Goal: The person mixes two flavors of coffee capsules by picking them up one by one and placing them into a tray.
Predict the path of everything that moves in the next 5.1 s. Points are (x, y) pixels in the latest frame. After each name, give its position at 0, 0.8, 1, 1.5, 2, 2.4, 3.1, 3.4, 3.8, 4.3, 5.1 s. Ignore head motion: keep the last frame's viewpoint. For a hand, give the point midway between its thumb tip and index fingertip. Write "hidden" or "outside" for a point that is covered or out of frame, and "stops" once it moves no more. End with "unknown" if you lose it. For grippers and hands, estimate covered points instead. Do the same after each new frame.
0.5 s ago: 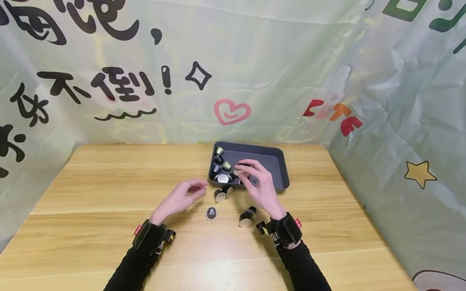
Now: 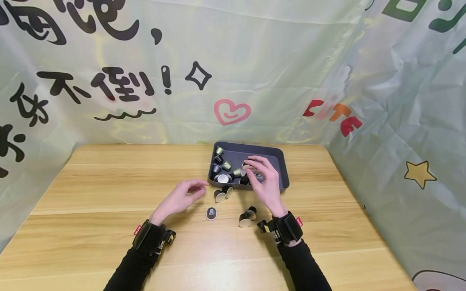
right hand: (250, 166) (251, 169) (250, 170) (239, 182) (237, 183) (236, 184) (235, 185) (235, 186) (234, 187) (233, 187) (236, 183)

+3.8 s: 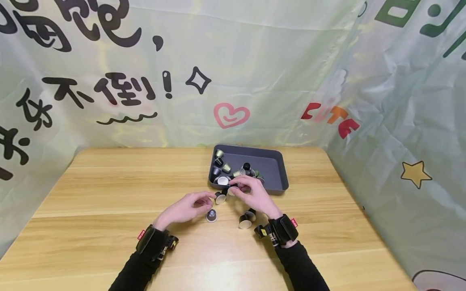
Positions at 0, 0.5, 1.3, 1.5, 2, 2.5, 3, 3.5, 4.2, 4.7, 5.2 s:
black coffee capsule: (232, 192) (232, 191) (235, 187) (236, 184) (241, 178) (246, 175) (244, 178) (244, 180) (237, 181) stops
left hand: (217, 204) (217, 204) (216, 204) (216, 204) (216, 203) (216, 203) (216, 203) (216, 203) (220, 214) (217, 221) (215, 222)
right hand: (233, 188) (233, 189) (236, 185) (237, 183) (244, 176) (250, 173) (248, 176) (248, 177) (262, 172) (265, 173) (265, 174)

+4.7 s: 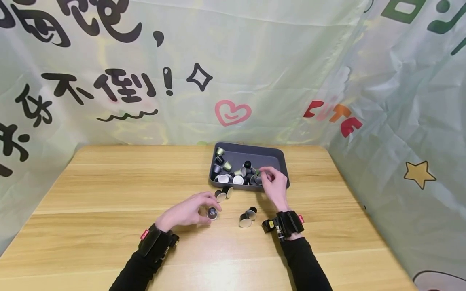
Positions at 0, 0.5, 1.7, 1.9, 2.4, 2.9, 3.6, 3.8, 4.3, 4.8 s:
dark purple coffee capsule: (213, 213) (211, 214) (208, 210) (209, 204) (213, 187) (227, 169) (234, 153) stops
left hand: (218, 220) (215, 221) (215, 212) (216, 206) (221, 189) (232, 171) (206, 183) (202, 185) (204, 189) (204, 190)
right hand: (266, 172) (267, 173) (271, 173) (275, 174) (278, 179) (269, 186) (252, 205) (249, 210) (247, 210) (243, 218)

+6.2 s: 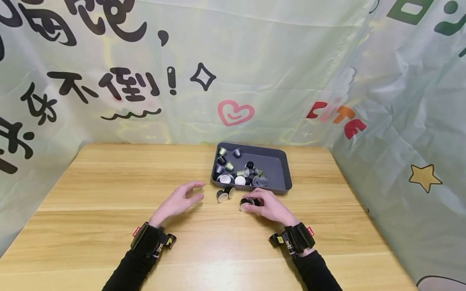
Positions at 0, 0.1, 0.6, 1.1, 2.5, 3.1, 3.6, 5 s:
black coffee capsule: (256, 203) (255, 203) (256, 204) (256, 203) (254, 206) (254, 207) (254, 207) (252, 215)

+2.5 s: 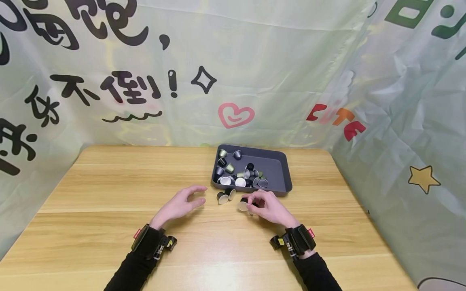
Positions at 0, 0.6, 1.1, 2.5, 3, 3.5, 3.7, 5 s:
black coffee capsule: (243, 205) (244, 204) (245, 203) (243, 208) (248, 198) (228, 209) (228, 209) (263, 171)
right hand: (252, 209) (252, 207) (253, 206) (249, 208) (253, 198) (254, 191) (237, 202) (263, 171)

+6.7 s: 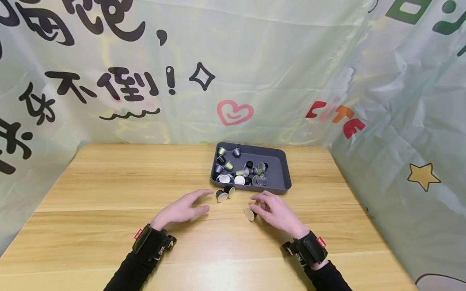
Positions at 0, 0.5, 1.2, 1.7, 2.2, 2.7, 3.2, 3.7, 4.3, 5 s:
black coffee capsule: (250, 213) (253, 211) (257, 203) (262, 187) (267, 179) (257, 181) stops
right hand: (254, 205) (250, 211) (255, 206) (262, 190) (267, 177) (268, 175) (269, 178) (265, 180) stops

